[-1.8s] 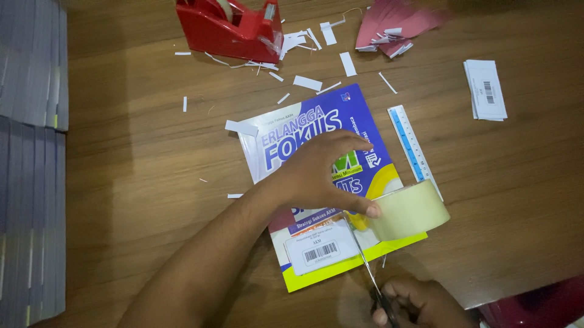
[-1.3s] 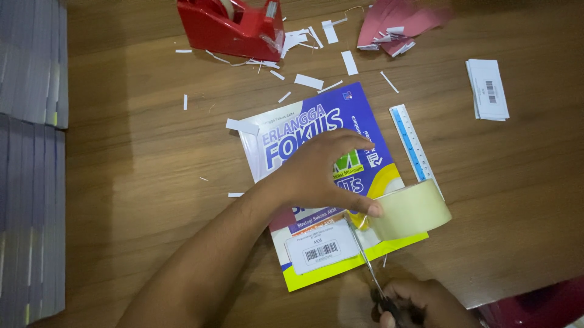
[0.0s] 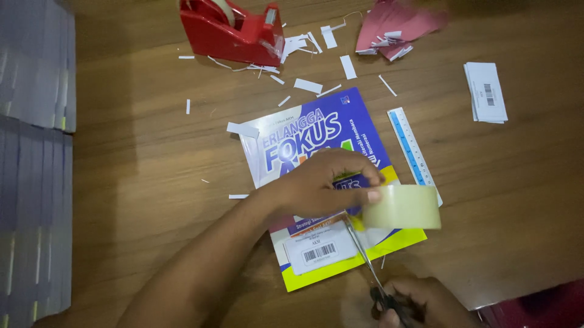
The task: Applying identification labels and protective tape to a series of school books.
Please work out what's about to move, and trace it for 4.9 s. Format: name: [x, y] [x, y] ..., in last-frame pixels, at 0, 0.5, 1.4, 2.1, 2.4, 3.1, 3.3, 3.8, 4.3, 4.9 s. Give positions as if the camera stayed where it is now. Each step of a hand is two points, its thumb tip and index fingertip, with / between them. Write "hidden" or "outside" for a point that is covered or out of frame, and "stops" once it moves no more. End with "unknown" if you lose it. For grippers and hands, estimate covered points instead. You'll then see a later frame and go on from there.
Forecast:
blue and white Fokus AKM book: [328, 188] [328, 188] [329, 184] [310, 167] [304, 166] stops
roll of wide clear tape: [401, 207] [312, 141] [285, 125] [285, 125] [285, 125] [285, 125] [288, 120] [321, 151] [327, 132] [313, 170]
black-handled scissors: [374, 276] [466, 212] [423, 106] [365, 101] stops
C-shaped white paper scrap: [243, 131] [243, 131] [243, 131] [243, 131] [217, 141] [153, 96] stops
left hand: [374, 197]/[371, 193] [310, 176]/[311, 166] outside/[379, 228] [315, 247]/[288, 185] [269, 211]/[245, 167] [204, 149]/[192, 120] [242, 163]/[216, 130] [232, 180]/[245, 161] outside/[374, 274] [219, 201]/[240, 200]
right hand: [385, 316]/[383, 317] [490, 254]/[423, 223] [423, 125]/[386, 118] [359, 135]/[382, 91] [371, 132]/[398, 90] [318, 152]/[319, 119] [284, 159]/[279, 137] [329, 192]/[336, 179] [343, 177]/[346, 155] [327, 214]/[333, 200]

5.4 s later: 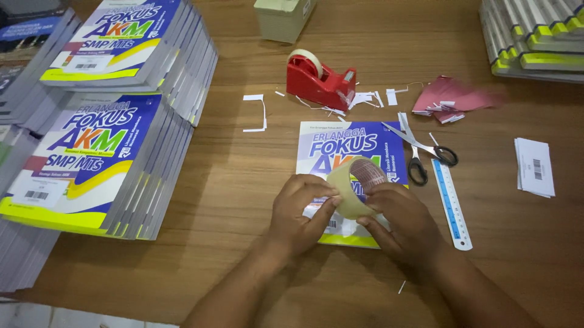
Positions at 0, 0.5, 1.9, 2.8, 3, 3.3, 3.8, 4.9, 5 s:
roll of wide clear tape: [358, 188] [358, 205] [377, 209] [387, 236] [389, 243] [393, 241] [393, 239] [388, 242] [388, 242]
left hand: [338, 198]/[335, 191] [335, 200]/[332, 200] [317, 197]/[316, 202] [297, 213]/[295, 215] [301, 215]/[298, 217] [303, 220]/[304, 220] [303, 222]/[301, 211] stops
right hand: [359, 217]/[365, 208] [354, 228]/[361, 220] [361, 226]/[375, 187] [384, 272]/[376, 219] [389, 279]/[380, 227] [389, 275]/[380, 222] [388, 264]/[378, 221] [377, 262]/[370, 221] [376, 261]/[369, 220]

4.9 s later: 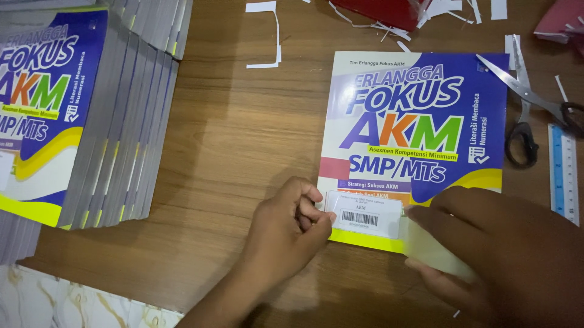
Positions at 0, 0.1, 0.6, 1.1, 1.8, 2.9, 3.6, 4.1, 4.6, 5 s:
roll of wide clear tape: [440, 244] [440, 245] [439, 243] [443, 225] [473, 228] [485, 224] [501, 207] [506, 206] stops
black-handled scissors: [530, 103] [530, 103] [530, 103] [530, 103] [530, 103] [535, 99] outside [445, 298] [443, 296] [434, 277]
left hand: [328, 219]/[320, 204] [329, 219]/[320, 205] [324, 223]/[330, 205] [387, 275]/[342, 189] [394, 308]/[372, 202] [427, 223]/[452, 177] [442, 208]/[435, 186] [454, 207]/[424, 194] [457, 194]/[435, 187] [460, 206]/[426, 192]
right hand: [422, 273]/[418, 216] [422, 273]/[418, 216] [419, 272]/[417, 214] [451, 267]/[450, 189] [481, 254]/[471, 187] [547, 141]/[575, 109] [583, 249]/outside outside [432, 324]/[426, 325] [431, 316]/[425, 323]

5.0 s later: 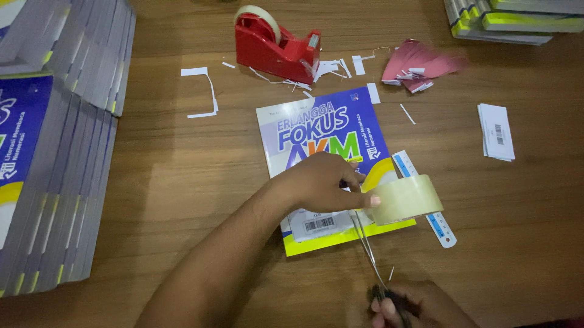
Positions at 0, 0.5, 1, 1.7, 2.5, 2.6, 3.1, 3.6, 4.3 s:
roll of wide clear tape: [405, 200] [403, 201] [405, 201] [405, 200] [334, 129] [331, 133] stops
black-handled scissors: [377, 275] [368, 271] [369, 272] [372, 270] [444, 146] [430, 131] [422, 139] [395, 154] [409, 134]
left hand: [374, 206]/[351, 202] [373, 207]/[350, 203] [373, 206]/[349, 202] [374, 202]/[372, 195] [340, 187]/[343, 149] [351, 238]/[343, 182] [394, 320]/[358, 210] outside/[320, 256] [284, 237]/[270, 217]
right hand: [382, 310]/[380, 320] [370, 295]/[368, 306] [367, 298]/[373, 309] [372, 292]/[374, 304] [429, 173]/[401, 161] [412, 158]/[389, 146] [400, 159]/[376, 149] [369, 174]/[369, 153] [393, 171]/[413, 134]

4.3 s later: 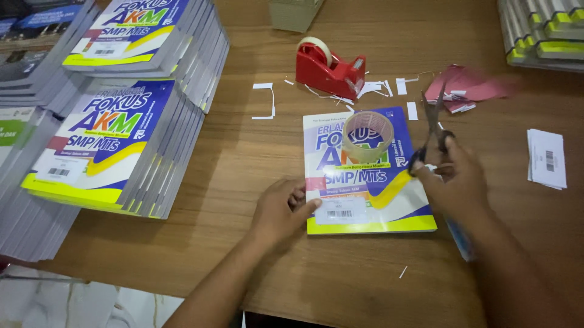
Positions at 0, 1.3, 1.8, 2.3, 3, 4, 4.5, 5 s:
blue and white Fokus AKM book: [367, 169] [368, 162] [367, 165] [365, 167] [359, 165] [354, 156] [197, 158] [80, 129]
roll of wide clear tape: [368, 137] [422, 120] [500, 123] [488, 126] stops
black-handled scissors: [433, 132] [445, 146] stops
left hand: [315, 205]/[307, 190] [355, 203]/[341, 159] [371, 197]/[339, 162] [339, 177]/[336, 163] [327, 206]/[326, 159] [303, 204]/[288, 157] [137, 226]/[124, 204] [93, 193]/[57, 169]
right hand: [420, 170]/[445, 140] [419, 145]/[422, 142] [491, 144]/[493, 123] [403, 187]/[409, 180] [368, 206]/[384, 196] [398, 178]/[393, 181] [243, 152]/[248, 165] [125, 154]/[132, 105]

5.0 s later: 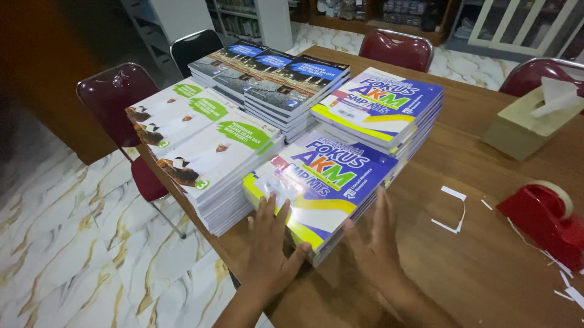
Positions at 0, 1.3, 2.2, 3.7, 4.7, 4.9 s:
left hand: [310, 243]/[289, 203] [369, 324]/[368, 301] outside outside/[465, 327] outside/[483, 297] outside/[490, 300]
right hand: [347, 223]/[374, 186] outside outside outside outside outside

